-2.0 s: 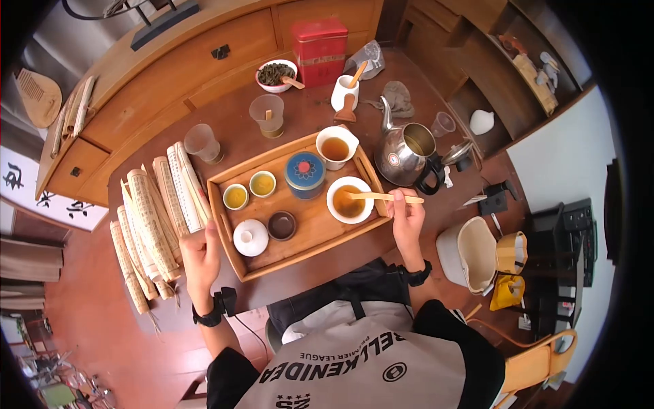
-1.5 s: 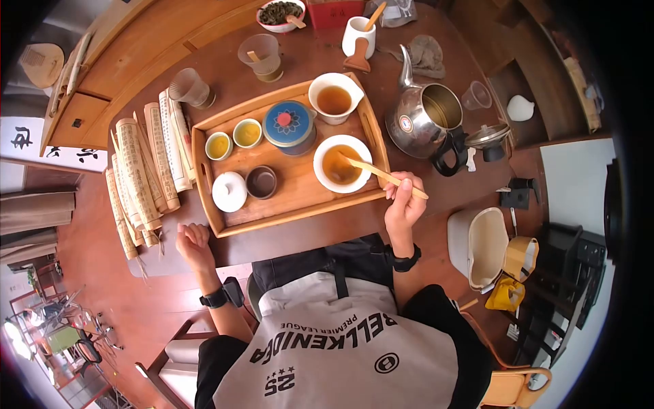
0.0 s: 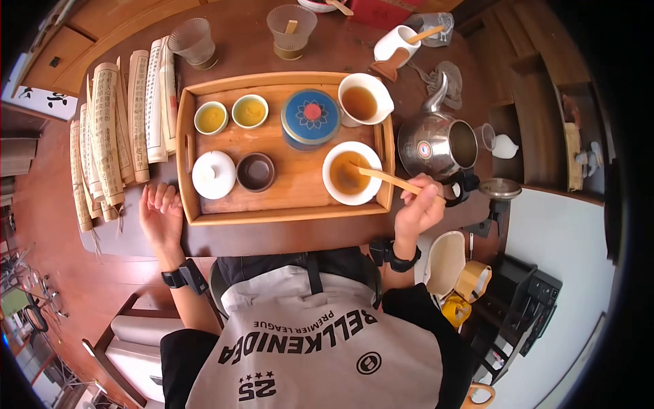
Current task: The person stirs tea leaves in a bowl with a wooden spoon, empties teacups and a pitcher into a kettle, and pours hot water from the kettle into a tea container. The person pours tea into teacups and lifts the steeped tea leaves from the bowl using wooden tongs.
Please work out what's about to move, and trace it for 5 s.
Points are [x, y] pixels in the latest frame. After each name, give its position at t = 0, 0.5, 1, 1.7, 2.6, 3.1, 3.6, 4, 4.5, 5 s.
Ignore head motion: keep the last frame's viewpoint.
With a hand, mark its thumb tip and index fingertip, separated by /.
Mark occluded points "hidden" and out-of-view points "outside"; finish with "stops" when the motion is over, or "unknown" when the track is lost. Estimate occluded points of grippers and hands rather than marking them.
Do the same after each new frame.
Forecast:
long wooden tea spoon: [394, 181] [387, 190] [394, 195] [395, 188] [389, 193] [392, 194] [391, 190] [390, 194] [391, 189] [387, 197]
right hand: [432, 186]/[409, 182] [421, 187]/[398, 190] [421, 200]/[404, 194] [434, 201]/[414, 193] [426, 198]/[406, 194] [419, 202]/[403, 198] [430, 201]/[410, 195] [415, 201]/[400, 193] [428, 201]/[409, 195] [409, 201]/[395, 198]

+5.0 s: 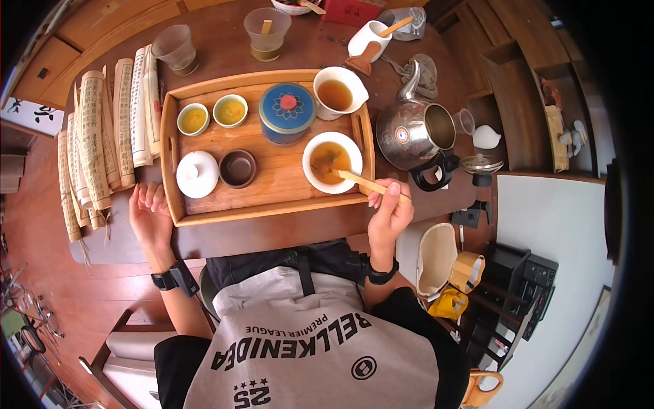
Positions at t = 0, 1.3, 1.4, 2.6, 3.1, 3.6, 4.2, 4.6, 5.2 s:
long wooden tea spoon: [368, 183] [373, 177] [376, 178] [367, 181] [379, 173] [367, 179] [376, 175] [381, 173] [394, 167]
right hand: [391, 184]/[376, 183] [414, 186]/[394, 181] [417, 188]/[397, 182] [400, 179]/[381, 180] [417, 183]/[398, 178] [397, 177]/[381, 177] [418, 180]/[397, 176] [422, 181]/[401, 176] [442, 184]/[418, 175]

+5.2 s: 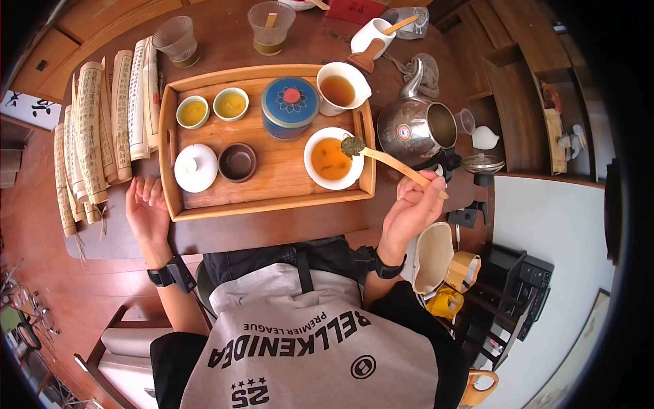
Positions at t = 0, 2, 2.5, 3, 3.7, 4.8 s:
long wooden tea spoon: [396, 165] [371, 174] [372, 169] [367, 173] [372, 171] [392, 165]
right hand: [444, 183]/[420, 172] [397, 181]/[392, 174] [392, 179]/[388, 173] [389, 175]/[382, 170] [403, 172]/[392, 169] [432, 188]/[414, 170]

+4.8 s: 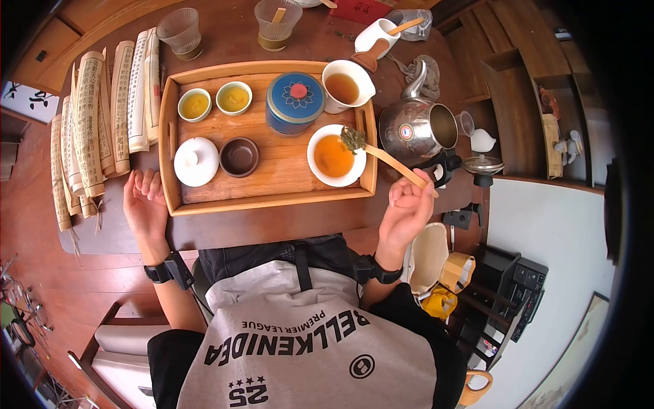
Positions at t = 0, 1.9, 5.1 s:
long wooden tea spoon: [394, 164] [377, 167] [365, 176]
right hand: [433, 187]/[415, 169] [425, 192]/[401, 178] [401, 180]/[384, 179]

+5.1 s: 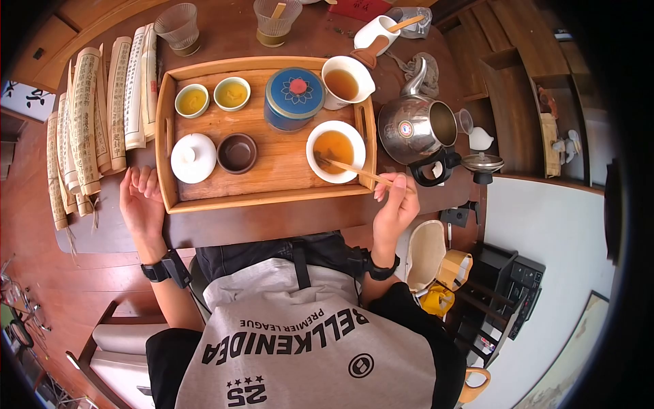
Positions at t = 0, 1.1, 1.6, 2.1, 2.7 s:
long wooden tea spoon: [364, 173] [369, 172] [367, 176] [380, 170] [369, 169]
right hand: [400, 177]/[383, 176] [402, 178]/[385, 173] [398, 178]/[381, 175] [416, 184]/[398, 175] [403, 172]/[382, 169]

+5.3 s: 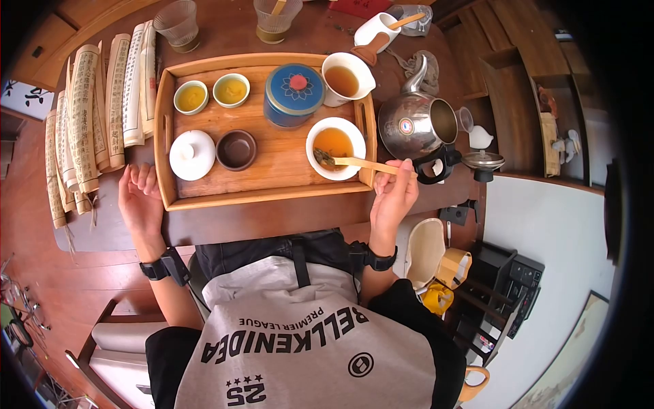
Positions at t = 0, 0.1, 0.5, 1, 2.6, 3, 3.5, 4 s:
right hand: [410, 164]/[389, 166] [412, 166]/[391, 166] [420, 169]/[397, 167] [426, 172]/[405, 168] [410, 163]/[389, 164] [422, 167]/[400, 164] [403, 168]/[384, 168] [404, 169]/[385, 169]

